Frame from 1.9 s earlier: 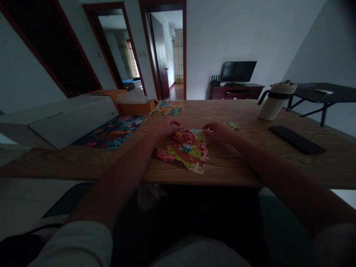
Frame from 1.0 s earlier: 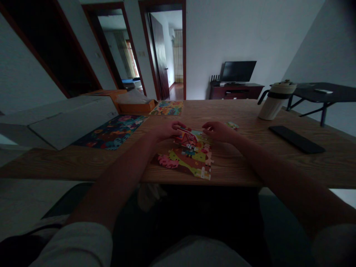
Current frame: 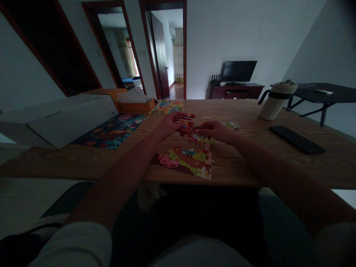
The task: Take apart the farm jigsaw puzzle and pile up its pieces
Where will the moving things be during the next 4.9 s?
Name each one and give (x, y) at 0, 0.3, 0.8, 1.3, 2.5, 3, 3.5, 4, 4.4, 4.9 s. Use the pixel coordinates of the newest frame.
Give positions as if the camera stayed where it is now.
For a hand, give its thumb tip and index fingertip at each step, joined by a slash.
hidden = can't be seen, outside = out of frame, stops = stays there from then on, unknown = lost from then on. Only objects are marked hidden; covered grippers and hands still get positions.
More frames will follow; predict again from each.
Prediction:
farm jigsaw puzzle: (188, 159) (188, 159) (188, 159) (188, 159) (188, 159) (188, 159) (191, 159) (186, 152) stops
red barn puzzle section: (187, 125) (188, 125) (191, 126) (193, 124) (194, 123) (195, 126) (218, 123) hidden hidden hidden
left hand: (187, 125)/(188, 118) (187, 125)/(188, 118) (191, 125)/(191, 118) (191, 123)/(191, 111) (191, 124)/(190, 122) (196, 130)/(192, 126) (199, 154)/(201, 143) (192, 146)/(191, 141) (185, 139)/(185, 131) (184, 137)/(184, 124)
right hand: (198, 132)/(197, 133) (198, 132)/(197, 133) (195, 131)/(197, 131) (194, 134)/(190, 131) (196, 132)/(195, 133) (198, 126)/(194, 132) (219, 119)/(220, 120) (217, 122)/(217, 118) (200, 139)/(199, 130) (197, 143)/(196, 131)

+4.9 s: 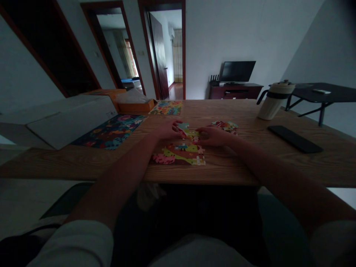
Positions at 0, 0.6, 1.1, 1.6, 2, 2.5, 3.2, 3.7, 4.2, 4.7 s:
yellow-green puzzle section: (192, 135) (192, 134) (193, 131) (195, 133) (197, 128) (196, 133) (196, 135) (204, 123) (206, 121) (221, 113)
teal puzzle piece: (184, 127) (185, 127) (189, 120) (188, 116) (188, 115) (188, 116) (189, 117) (190, 119) (194, 123) (192, 122)
left hand: (183, 137)/(183, 124) (187, 133)/(188, 124) (186, 130)/(190, 122) (184, 127)/(187, 118) (185, 126)/(187, 118) (186, 126)/(187, 119) (186, 127)/(188, 121) (192, 129)/(192, 126) (191, 131)/(193, 131) (190, 130)/(191, 129)
right hand: (196, 143)/(195, 131) (197, 143)/(195, 131) (199, 133)/(196, 127) (200, 133)/(198, 134) (201, 126)/(200, 126) (197, 134)/(199, 135) (199, 143)/(197, 138) (200, 127)/(204, 123) (200, 124)/(202, 122) (217, 115)/(219, 116)

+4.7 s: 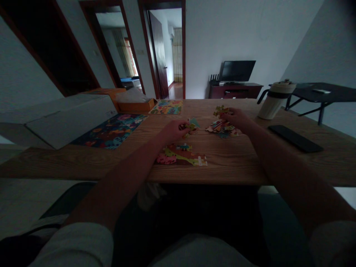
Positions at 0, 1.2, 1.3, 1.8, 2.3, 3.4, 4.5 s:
farm jigsaw puzzle: (182, 156) (182, 156) (182, 156) (182, 156) (182, 156) (182, 156) (187, 146)
teal puzzle piece: (193, 122) (196, 124) (198, 123) (201, 122) (204, 116) (214, 122) hidden
left hand: (190, 130)/(192, 129) (193, 134)/(194, 132) (192, 134)/(194, 131) (193, 135)/(194, 132) (190, 132)/(192, 119) (186, 155)/(193, 139) (187, 155)/(193, 136)
right hand: (218, 115)/(219, 115) (199, 128)/(197, 125) (201, 127)/(200, 125) (204, 124)/(203, 122) (205, 119)/(206, 118) (215, 122)/(215, 122) (200, 151)/(196, 144)

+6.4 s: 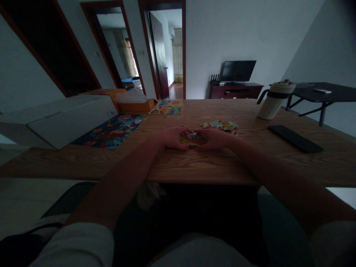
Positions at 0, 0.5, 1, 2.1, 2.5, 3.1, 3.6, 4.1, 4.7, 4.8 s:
farm jigsaw puzzle: (190, 139) (190, 138) (191, 138) (190, 137) (189, 138) (193, 137) (196, 136) (196, 135) (194, 128) (193, 128)
left hand: (188, 148)/(193, 134) (188, 148)/(191, 136) (188, 147)/(190, 138) (183, 145)/(185, 141) (182, 145)/(187, 139) (186, 145)/(192, 141) (188, 147)/(193, 144) (192, 147)/(198, 142) (192, 131)/(189, 124) (192, 129)/(188, 123)
right hand: (197, 150)/(191, 133) (196, 149)/(195, 133) (198, 149)/(197, 135) (200, 142)/(199, 142) (197, 145)/(195, 132) (198, 146)/(196, 129) (199, 138)/(196, 125) (202, 133)/(201, 134) (199, 123)/(199, 126) (196, 127)/(196, 129)

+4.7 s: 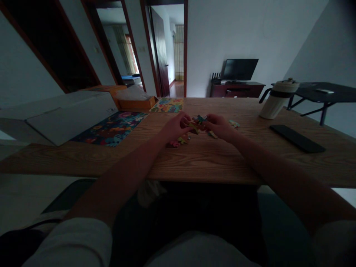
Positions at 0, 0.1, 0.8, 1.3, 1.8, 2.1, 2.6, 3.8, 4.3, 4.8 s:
farm jigsaw puzzle: (195, 126) (195, 126) (201, 126) (194, 132) (211, 116) (226, 109) (220, 117) hidden hidden hidden
pile of loose puzzle pieces: (228, 126) (228, 126) (228, 126) (228, 126) (228, 126) (228, 126) (228, 126) (215, 126) (211, 127) (211, 126)
left hand: (193, 129)/(190, 122) (193, 128)/(190, 121) (179, 143)/(186, 131) (192, 139)/(197, 129) (172, 149)/(173, 139) (176, 143)/(176, 139) (171, 141)/(175, 136) (214, 138)/(208, 121) unknown
right hand: (200, 121)/(200, 124) (198, 125)/(197, 127) (203, 124)/(201, 121) (198, 125)/(193, 129) (212, 115)/(209, 114) (227, 106)/(225, 106) (222, 115)/(220, 112) (217, 112)/(213, 118) (215, 123)/(215, 125) (219, 125)/(220, 125)

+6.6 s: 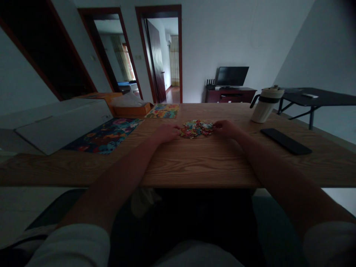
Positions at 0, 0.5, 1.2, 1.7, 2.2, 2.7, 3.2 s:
left hand: (181, 132)/(181, 130) (184, 132)/(184, 131) (182, 135)/(181, 133) (188, 137)/(189, 131) (179, 130)/(178, 121) (173, 126)/(170, 122) (185, 142)/(184, 143)
right hand: (213, 129)/(212, 128) (206, 123)/(206, 125) (213, 131)/(212, 128) (201, 133)/(196, 127) (203, 132)/(203, 126) (216, 127)/(214, 125) (210, 133)/(209, 127)

